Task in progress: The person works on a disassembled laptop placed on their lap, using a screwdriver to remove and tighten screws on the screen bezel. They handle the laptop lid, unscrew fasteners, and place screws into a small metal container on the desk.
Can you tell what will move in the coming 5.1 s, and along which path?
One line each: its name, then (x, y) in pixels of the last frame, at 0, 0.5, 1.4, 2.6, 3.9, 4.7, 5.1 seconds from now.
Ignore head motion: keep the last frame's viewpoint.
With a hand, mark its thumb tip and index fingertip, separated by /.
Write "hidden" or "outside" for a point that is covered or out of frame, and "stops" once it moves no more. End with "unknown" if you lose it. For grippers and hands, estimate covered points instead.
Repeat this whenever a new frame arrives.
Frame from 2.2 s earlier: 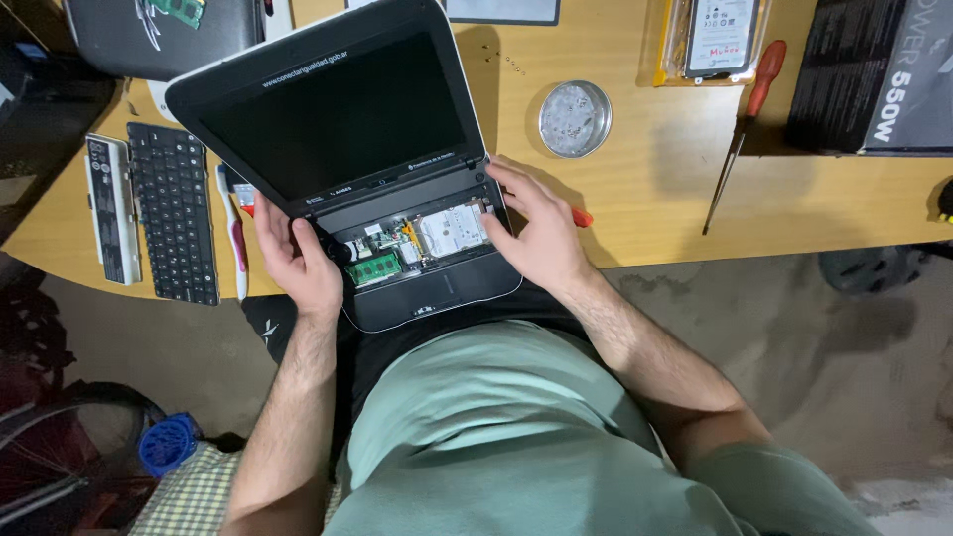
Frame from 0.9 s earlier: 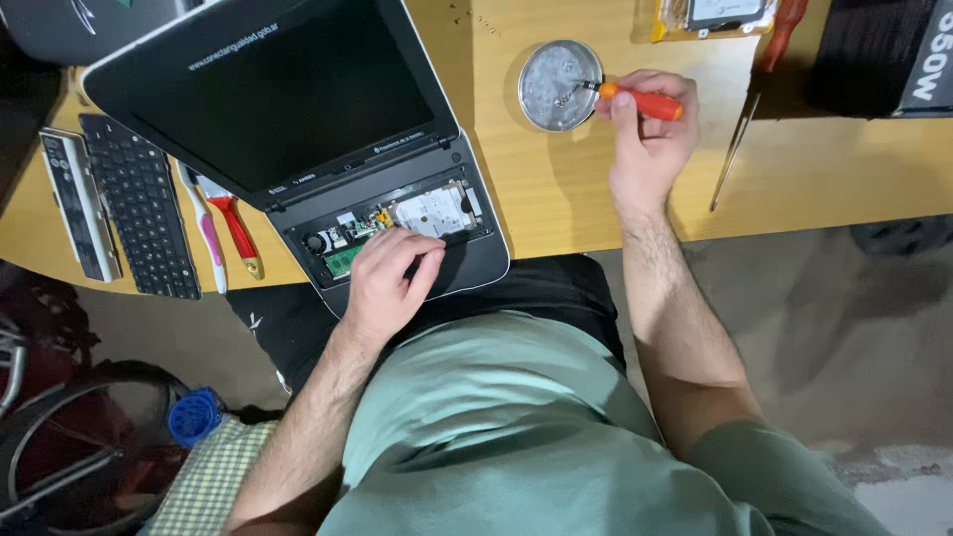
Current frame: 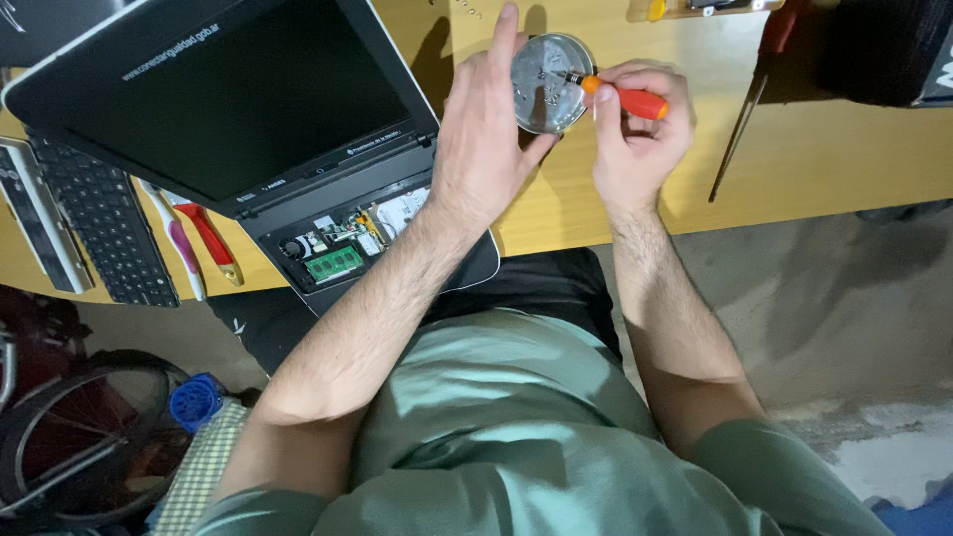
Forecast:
short orange-red screwdriver: (616, 94) (615, 95) (635, 93) (627, 98) (621, 100) (625, 81) (524, 201)
left hand: (558, 135)/(506, 13) (565, 144)/(508, 22) (517, 87)/(527, 60) (551, 101)/(543, 80) (542, 93)/(542, 88) (379, 266)/(377, 266) (206, 258)/(166, 239)
right hand: (608, 80)/(620, 84) (605, 83)/(616, 84) (628, 79)/(636, 80) (625, 81)/(632, 85) (611, 86)/(625, 88) (634, 58)/(637, 69) (541, 176)/(539, 178)

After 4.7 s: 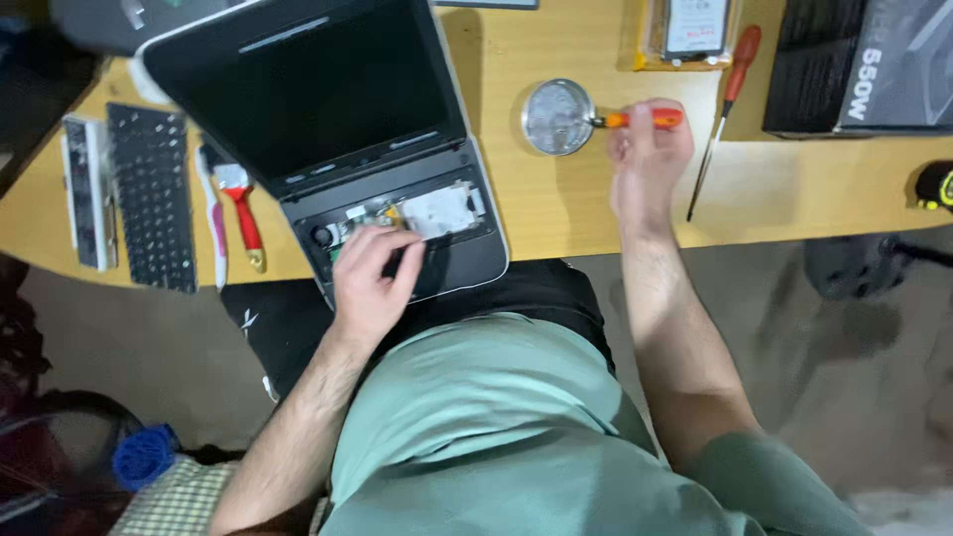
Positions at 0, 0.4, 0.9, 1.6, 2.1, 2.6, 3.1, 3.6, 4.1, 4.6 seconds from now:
small black and white laptop: (369, 164) (378, 156) (397, 161) (420, 227) (429, 232) (445, 231) stops
short orange-red screwdriver: (631, 118) (553, 192) (542, 191) (567, 266) (567, 277) (382, 225) (362, 219) (360, 226) (351, 235) (351, 254)
left hand: (419, 241)/(418, 241) (269, 220)/(243, 196) (280, 174)/(274, 147) (304, 232)/(303, 204) (339, 256)/(312, 212) (370, 261)/(322, 209) (363, 257)/(326, 211) (367, 254)/(331, 208) (355, 261)/(327, 210) (351, 259)/(328, 206)
right hand: (638, 105)/(640, 113) (564, 179)/(561, 184) (555, 182)/(546, 183) (579, 258)/(569, 258) (577, 267)/(571, 268) (371, 218)/(377, 213) (355, 231)/(355, 209) (354, 239)/(352, 217) (348, 249)/(342, 228) (356, 260)/(339, 250)

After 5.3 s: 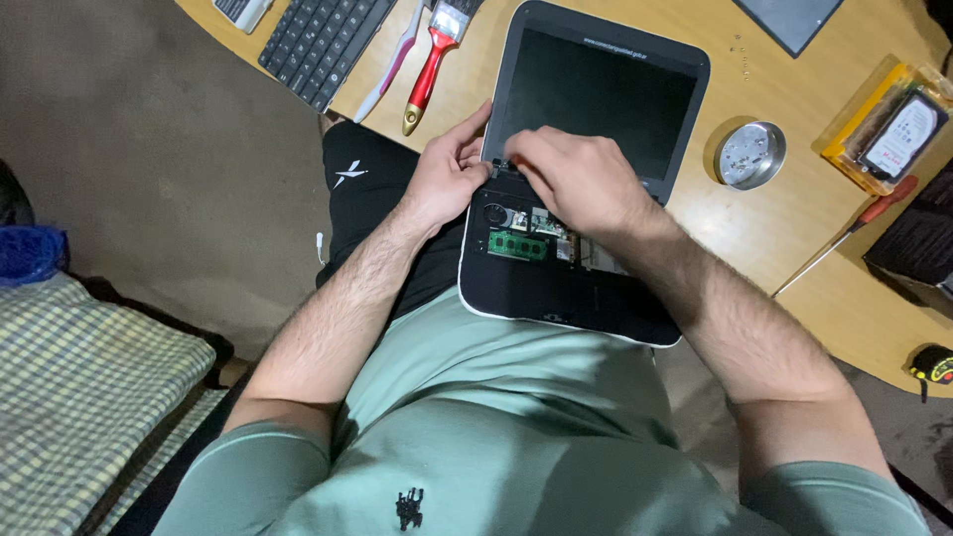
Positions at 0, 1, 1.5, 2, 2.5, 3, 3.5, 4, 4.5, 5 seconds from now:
left hand: (492, 169)/(489, 101) (482, 174)/(479, 112) (487, 175)/(484, 110) (485, 175)/(482, 110) (481, 173)/(478, 111) (481, 174)/(478, 114) (473, 164)/(484, 103) (470, 169)/(483, 108) (488, 171)/(485, 105) (482, 172)/(491, 128)
right hand: (518, 162)/(514, 158) (518, 162)/(518, 163) (504, 155)/(531, 164) (518, 154)/(541, 172) (519, 158)/(527, 162) (526, 161)/(527, 164) (508, 158)/(533, 162) (504, 148)/(526, 160) (502, 157)/(521, 160) (508, 158)/(528, 155)

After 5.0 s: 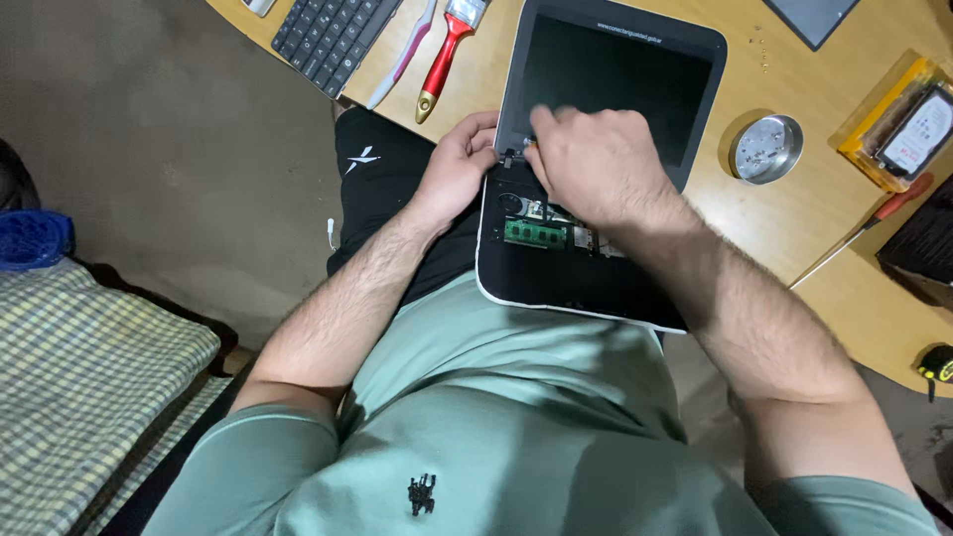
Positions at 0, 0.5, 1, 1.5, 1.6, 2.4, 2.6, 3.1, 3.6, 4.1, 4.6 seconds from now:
small black and white laptop: (591, 167) (590, 167) (589, 167) (595, 166) (590, 163) (548, 133) (563, 139) (599, 122) stops
short orange-red screwdriver: (530, 149) (531, 147) (563, 144) (598, 140) (680, 141) (704, 197) stops
left hand: (499, 156)/(510, 111) (494, 147)/(509, 107) (498, 143)/(510, 107) (506, 177)/(504, 102) (505, 178)/(505, 98) (507, 185)/(537, 39) (538, 183)/(575, 26) (627, 167)/(603, 62) (619, 166)/(596, 75) stops
right hand: (531, 140)/(550, 138) (558, 141)/(551, 135) (519, 139)/(550, 145) (585, 148)/(591, 135) (663, 147)/(669, 130) (693, 199)/(721, 184) (691, 170)/(738, 149) (612, 95)/(603, 66) (612, 112)/(606, 82) (607, 111)/(599, 90) (597, 103)/(594, 89)

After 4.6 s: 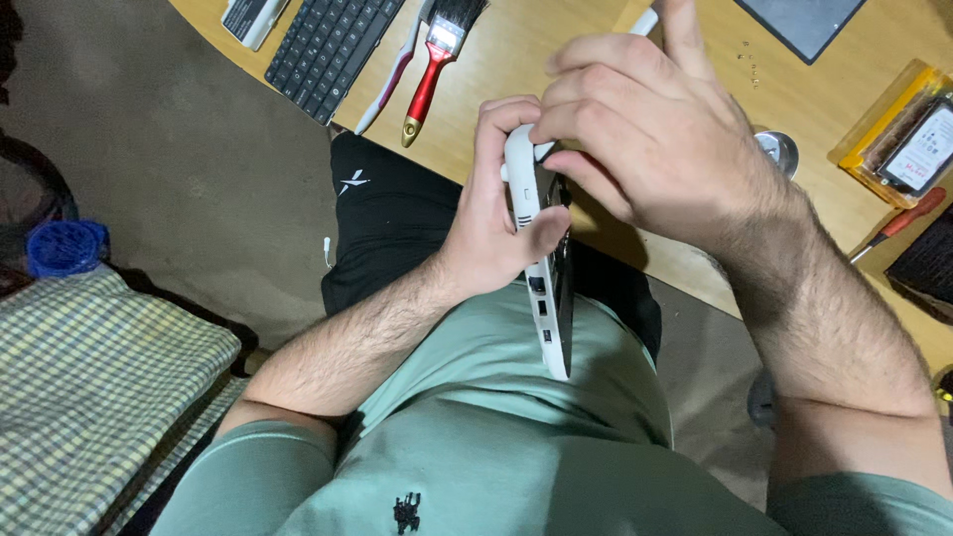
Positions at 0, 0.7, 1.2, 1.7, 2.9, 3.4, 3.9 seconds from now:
small black and white laptop: (542, 164) (534, 118) (552, 153) (569, 140) (545, 190) (532, 185) (502, 183)
short orange-red screwdriver: (697, 218) (697, 218) (697, 218) (697, 218) (697, 218) (691, 214) (771, 240)
left hand: (565, 218)/(543, 119) (441, 146)/(443, 111) (453, 147)/(469, 115) (479, 133)/(482, 86) (448, 163)/(444, 107) (461, 143)/(444, 93) (421, 143)/(419, 91)
right hand: (541, 151)/(544, 133) (604, 179)/(646, 138) (630, 214)/(653, 188) (630, 223)/(665, 192) (615, 265)/(637, 231) (681, 228)/(704, 221) (778, 236)/(775, 237)

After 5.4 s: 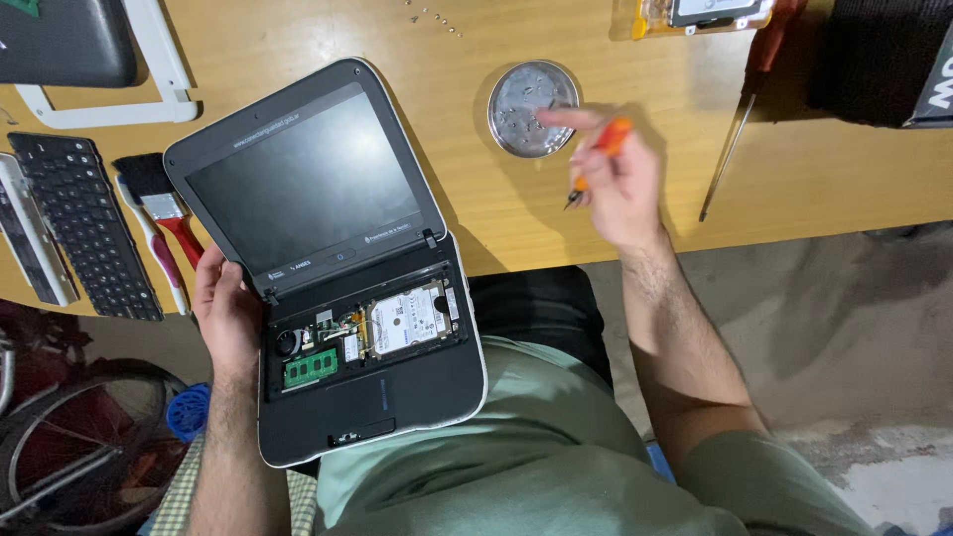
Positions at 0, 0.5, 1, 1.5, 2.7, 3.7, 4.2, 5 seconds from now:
short orange-red screwdriver: (599, 156) (638, 146) (610, 153) (606, 163) (602, 158) (624, 148) (592, 130) (600, 125)
right hand: (590, 144)/(571, 151) (645, 139)/(626, 137) (601, 144)/(602, 143) (592, 157)/(592, 155) (584, 151)/(588, 153) (622, 134)/(629, 130) (570, 123)/(599, 120) (577, 119)/(607, 117)

